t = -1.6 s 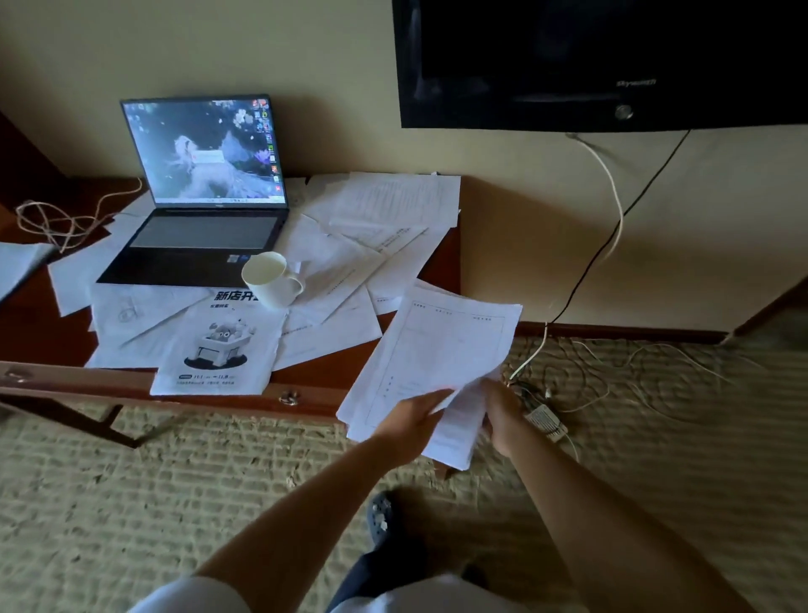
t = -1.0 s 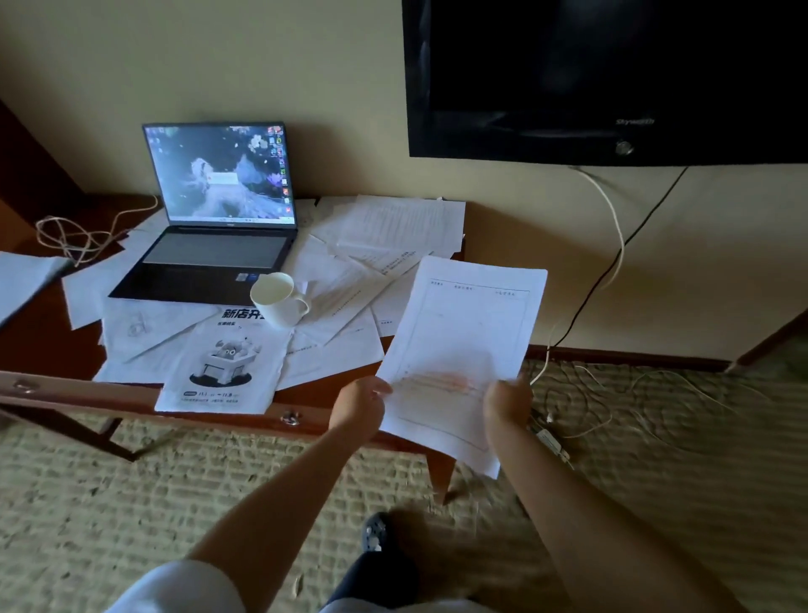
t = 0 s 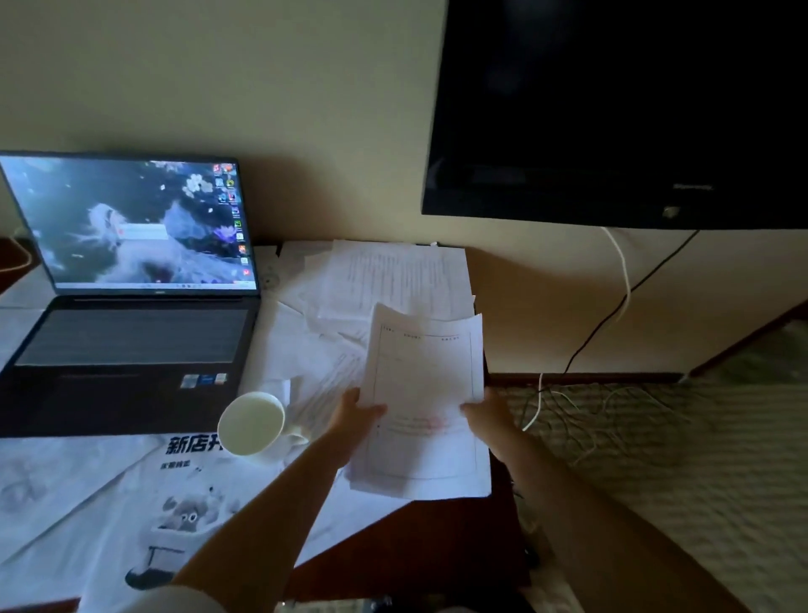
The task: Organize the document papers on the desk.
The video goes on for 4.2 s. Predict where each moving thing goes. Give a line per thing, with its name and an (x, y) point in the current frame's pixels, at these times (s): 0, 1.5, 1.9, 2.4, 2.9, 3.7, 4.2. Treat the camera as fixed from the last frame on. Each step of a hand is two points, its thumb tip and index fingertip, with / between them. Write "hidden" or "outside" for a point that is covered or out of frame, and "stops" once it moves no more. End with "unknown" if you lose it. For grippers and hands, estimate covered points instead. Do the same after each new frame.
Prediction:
stack of white documents: (420, 402) (410, 432) (426, 442) (410, 407) (392, 391) (419, 410) (417, 397)
printed text sheet: (394, 281) (430, 281) (416, 384) (404, 410) (385, 403) (414, 419) hidden
sheet with narrow table strip: hidden (424, 258) (424, 258) (424, 258) (424, 258) (475, 283) (447, 355)
left hand: (387, 413)/(387, 404) (350, 408)/(351, 399) (358, 375)/(376, 384) (363, 398)/(371, 388) (337, 386)/(344, 378) (361, 397)/(371, 386) (370, 376)/(367, 383)
right hand: (465, 411)/(469, 396) (495, 326)/(492, 317) (475, 354)/(469, 351) (439, 344)/(437, 320) (422, 299)/(418, 291) (502, 324)/(485, 323) (456, 327)/(450, 310)

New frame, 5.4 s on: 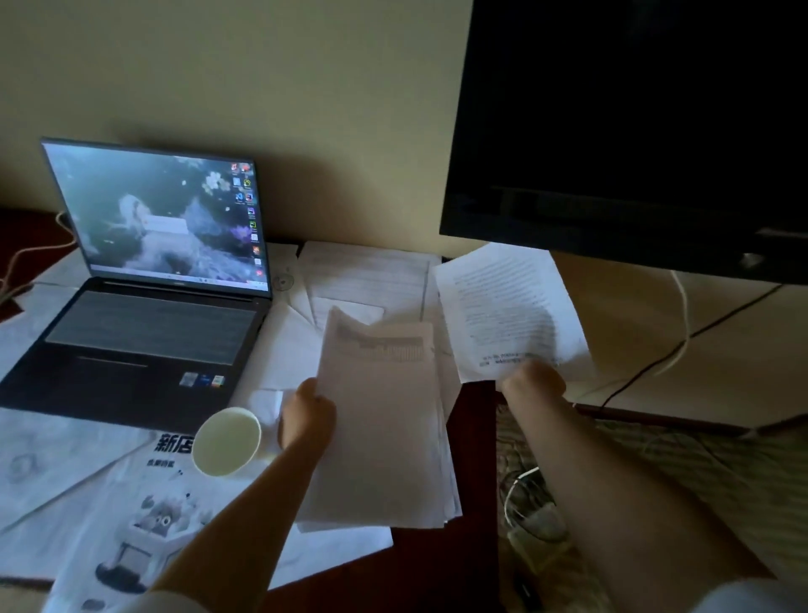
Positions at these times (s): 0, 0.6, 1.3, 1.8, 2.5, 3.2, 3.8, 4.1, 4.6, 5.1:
stack of white documents: (381, 423) (399, 416) (417, 454) (417, 391) (401, 389) (400, 382) (386, 397) (380, 396) (378, 402) (414, 432)
text sheet with bold title: (509, 313) (447, 524) (409, 453) (407, 457) (341, 555) (342, 511) (387, 411) (388, 390) (381, 402) (402, 466)
mostly blank white sheet: (442, 348) (442, 348) (442, 348) (442, 348) (442, 348) (442, 348) (442, 348) (445, 325) (532, 333) (450, 376)
left hand: (318, 405)/(323, 386) (363, 415)/(377, 412) (375, 438)/(376, 421) (358, 398)/(361, 378) (375, 382)/(337, 344) (359, 390)/(347, 382) (351, 411)/(349, 406) (330, 405)/(338, 401) (323, 402)/(340, 388) (369, 417)/(378, 419)
right hand: (514, 379)/(525, 373) (503, 392)/(498, 393) (405, 349)/(416, 317) (480, 363)/(488, 360) (468, 361)/(513, 323) (453, 390)/(468, 367) (428, 375)/(421, 385) (440, 369)/(446, 369) (535, 390)/(532, 390) (487, 396)/(478, 391)

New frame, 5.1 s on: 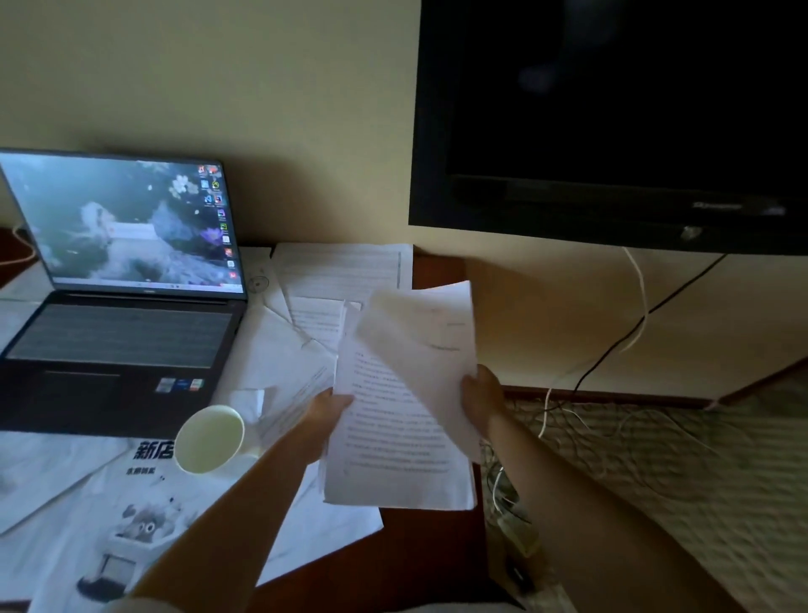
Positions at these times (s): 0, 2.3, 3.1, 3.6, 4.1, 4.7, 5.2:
stack of white documents: (398, 417) (368, 388) (405, 470) (416, 350) (387, 337) (392, 408) (312, 350)
mostly blank white sheet: (427, 354) (372, 389) hidden hidden hidden hidden hidden
sheet with full-page table: (343, 272) (498, 300) (409, 472) (418, 355) (384, 343) (390, 410) (310, 351)
sheet with bordered form: hidden (393, 469) (393, 469) (393, 469) (393, 469) (393, 469) (376, 393)
left hand: (352, 407)/(362, 407) (311, 395)/(320, 387) (381, 447)/(373, 439) (373, 370)/(362, 364) (345, 383)/(339, 363) (370, 427)/(366, 411) (275, 400)/(278, 369)
right hand: (466, 378)/(457, 375) (503, 367)/(495, 363) (475, 377)/(489, 356) (483, 361)/(479, 349) (452, 367)/(465, 348) (448, 404)/(440, 381) (380, 409)/(393, 405)

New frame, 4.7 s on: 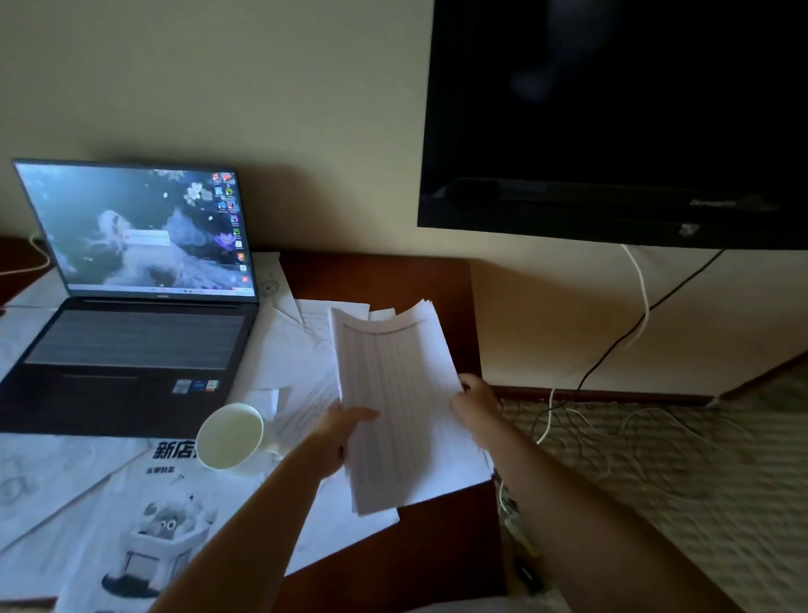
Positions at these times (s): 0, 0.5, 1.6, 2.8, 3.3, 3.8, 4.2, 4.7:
stack of white documents: (404, 404) (326, 349) (374, 398) (433, 500) (397, 478) (141, 484) (137, 409) (254, 391)
white mug: (236, 440) (236, 440) (236, 440) (236, 440) (236, 440) (288, 427) (328, 418) (376, 406)
sheet with full-page table: (404, 404) (326, 349) (374, 398) hidden hidden hidden hidden hidden
sheet with bordered form: (383, 313) (391, 389) (501, 377) (434, 509) (398, 481) (148, 467) (145, 405) (254, 391)
left hand: (384, 422)/(379, 408) (292, 397)/(293, 368) (321, 438)/(333, 407) (402, 544)/(393, 533) (332, 546)/(343, 526) (127, 597)/(123, 592) (93, 482)/(105, 477) (209, 443)/(216, 436)
right hand: (459, 400)/(449, 378) (392, 406)/(403, 402) (544, 451)/(561, 430) (517, 562)/(525, 531) (491, 506)/(465, 532) (346, 512)/(326, 494) (262, 462)/(275, 451) (384, 415)/(388, 439)

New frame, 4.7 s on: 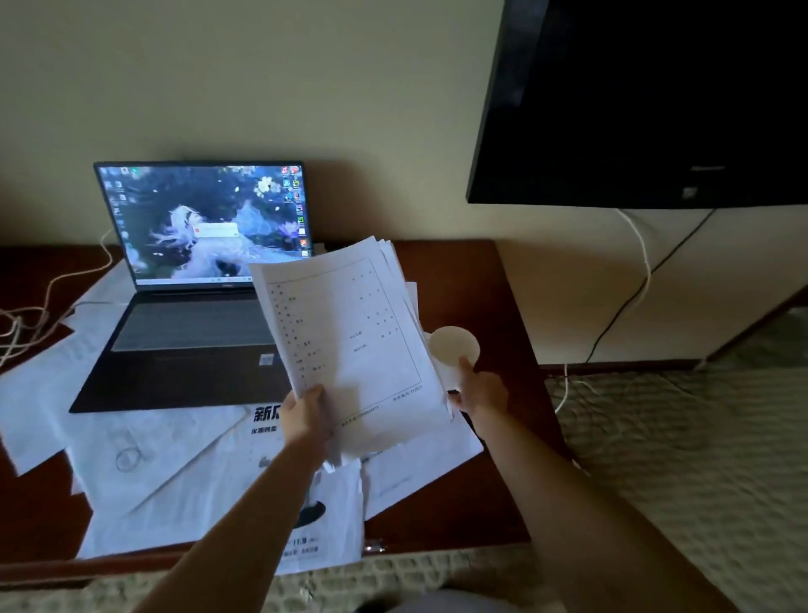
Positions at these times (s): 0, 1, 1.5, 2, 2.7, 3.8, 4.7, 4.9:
stack of white documents: (351, 348) (296, 408) (280, 426) (253, 441) (210, 389) (186, 348) (235, 367) (228, 366)
sheet with bordered form: (351, 348) (296, 408) (280, 426) (253, 441) (210, 389) (178, 349) (213, 345) (198, 351)
bunch of loose printed sheets: (423, 449) (423, 449) (399, 388) (360, 393) (271, 278) (269, 378) (303, 429) (299, 424)
left hand: (320, 393)/(321, 389) (259, 462)/(267, 452) (230, 488)/(241, 476) (190, 499)/(211, 481) (143, 443)/(164, 425) (163, 377)/(168, 369) (238, 412)/(219, 408) (225, 401)/(203, 402)
right hand: (462, 360)/(462, 385) (395, 426)/(405, 424) (435, 471)/(443, 471) (408, 438)/(419, 410) (354, 302)/(364, 283) (295, 288)/(294, 287) (356, 327)/(399, 334) (361, 331)/(406, 339)

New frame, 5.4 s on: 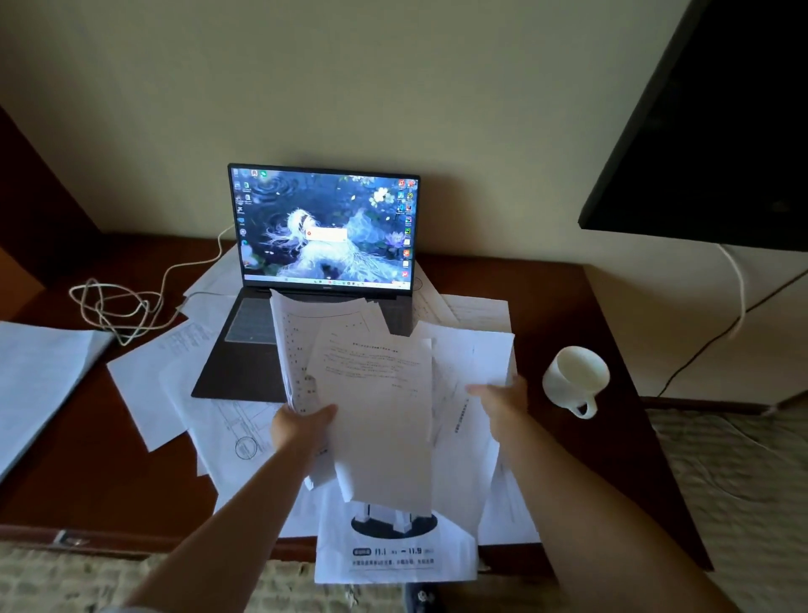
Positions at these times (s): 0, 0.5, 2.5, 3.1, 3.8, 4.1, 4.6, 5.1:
stack of white documents: (335, 379) (341, 380) (369, 430) (374, 412) (342, 434) (344, 447) (374, 471) (385, 413)
bunch of loose printed sheets: (429, 417) (488, 319) (379, 385) (374, 412) (342, 434) (344, 447) (374, 471) (388, 413)
flyer with cartoon picture: (394, 525) (394, 525) (394, 525) (394, 525) (421, 482) (433, 488) (465, 488) (465, 488)
sheet with short printed text: (508, 506) (508, 506) (508, 506) (508, 506) (508, 506) (508, 506) (496, 471) (522, 486)
left hand: (336, 409)/(313, 412) (313, 401)/(301, 398) (326, 428)/(335, 440) (345, 436)/(345, 434) (289, 477)/(301, 463) (291, 489)/(295, 472) (314, 505)/(324, 490) (327, 450)/(346, 408)
right hand: (466, 388)/(505, 377) (544, 341)/(551, 327) (440, 408)/(432, 388) (408, 409)/(438, 387) (453, 462)/(464, 453) (477, 459)/(481, 470) (526, 482)/(524, 483) (616, 403)/(626, 371)

